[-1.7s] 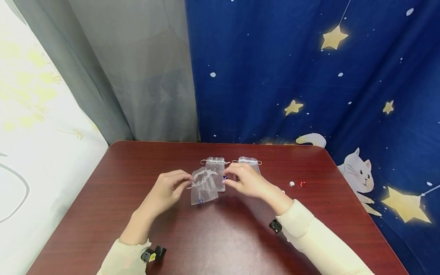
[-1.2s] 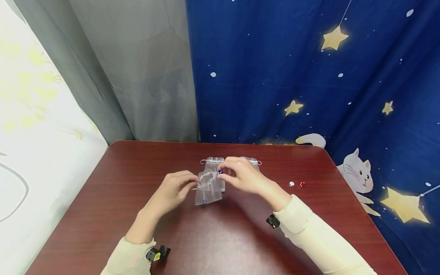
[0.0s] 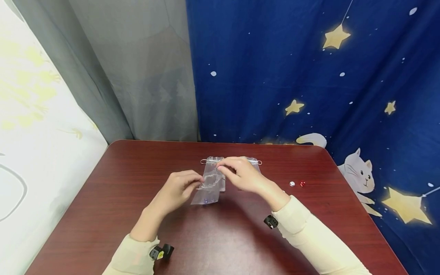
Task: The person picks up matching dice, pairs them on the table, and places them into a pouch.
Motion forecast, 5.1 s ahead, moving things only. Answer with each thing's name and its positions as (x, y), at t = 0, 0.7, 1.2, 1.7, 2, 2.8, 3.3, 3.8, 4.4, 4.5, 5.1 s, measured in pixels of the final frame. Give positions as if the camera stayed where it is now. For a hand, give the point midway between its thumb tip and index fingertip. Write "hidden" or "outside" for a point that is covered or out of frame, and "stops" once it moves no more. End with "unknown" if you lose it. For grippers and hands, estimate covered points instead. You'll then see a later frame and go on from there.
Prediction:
sheer white drawstring pouch: (208, 189) (205, 188) (203, 184) (196, 181) (187, 181) (169, 183) (170, 179) (181, 174) stops
left hand: (198, 182) (193, 180) (184, 174) (173, 173) (163, 173) (139, 175) (144, 168) (149, 165) (163, 168) (166, 169) (182, 175)
right hand: (213, 170) (215, 176) (222, 176) (223, 175) (218, 175) (200, 176) (198, 170) (197, 164) (214, 164) (217, 164) (233, 168)

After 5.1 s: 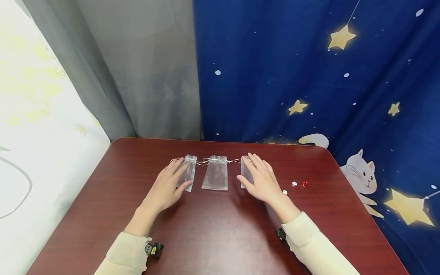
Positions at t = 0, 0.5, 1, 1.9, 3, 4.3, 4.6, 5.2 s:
red die: hidden hidden hidden (284, 207) (284, 207) (282, 199) (279, 194) (263, 190)
left hand: (185, 173) (193, 177) (203, 182) (210, 193) unknown
right hand: (236, 167) (247, 170) (258, 172) (271, 178) (278, 198) (275, 202) (270, 197) (255, 192)

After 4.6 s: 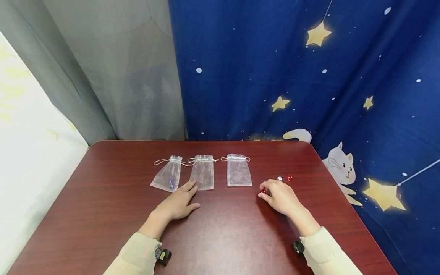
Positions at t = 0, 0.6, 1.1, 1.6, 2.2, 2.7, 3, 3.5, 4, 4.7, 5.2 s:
red die: (265, 190) (249, 187) (234, 190) (220, 199) (207, 209) (207, 214) stops
right hand: (256, 194) (241, 190) (226, 193) (211, 203) (201, 215) (201, 219) (201, 220) (199, 217) (202, 202) (212, 191) (226, 186)

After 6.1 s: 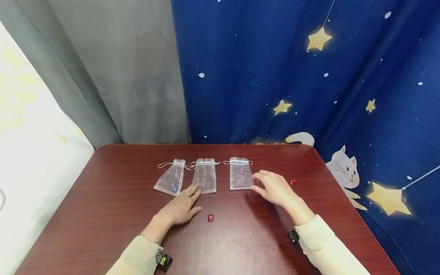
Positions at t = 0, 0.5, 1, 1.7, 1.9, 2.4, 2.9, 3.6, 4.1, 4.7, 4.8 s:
red die: (292, 182) hidden hidden hidden hidden (292, 182) (292, 183) (292, 180) (287, 178) (276, 179) (274, 179)
right hand: (248, 185) (259, 184) (268, 183) (280, 182) (281, 182) (285, 182) (287, 185) (286, 182) (281, 179) (270, 181) (268, 181)

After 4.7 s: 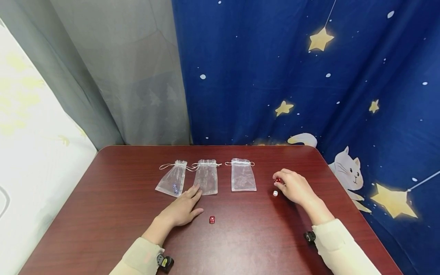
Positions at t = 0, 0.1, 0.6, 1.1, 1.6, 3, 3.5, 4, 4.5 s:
red die: (278, 180) (276, 180) (266, 184) (254, 192) (245, 196) (227, 214) stops
right hand: (271, 182) (269, 183) (259, 187) (247, 194) (237, 199) (223, 219) (223, 220) (221, 212) (219, 191)

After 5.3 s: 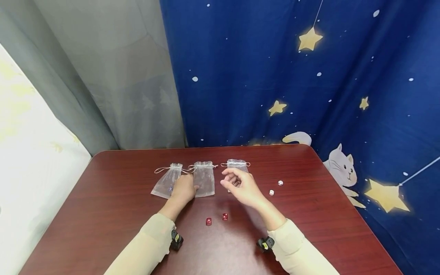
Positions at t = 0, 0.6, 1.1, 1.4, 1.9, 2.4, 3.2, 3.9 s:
sheer white drawstring pouch: (204, 180) (209, 170) (215, 172) (216, 175) (212, 177) (214, 180) (213, 184) (202, 187)
left hand: (192, 186) (195, 177) (201, 180) (201, 182) (194, 168) (195, 175) (191, 183) (189, 179)
right hand: (217, 179) (223, 171) (224, 167) (221, 170) (218, 173) (215, 178) (217, 180) (207, 184)

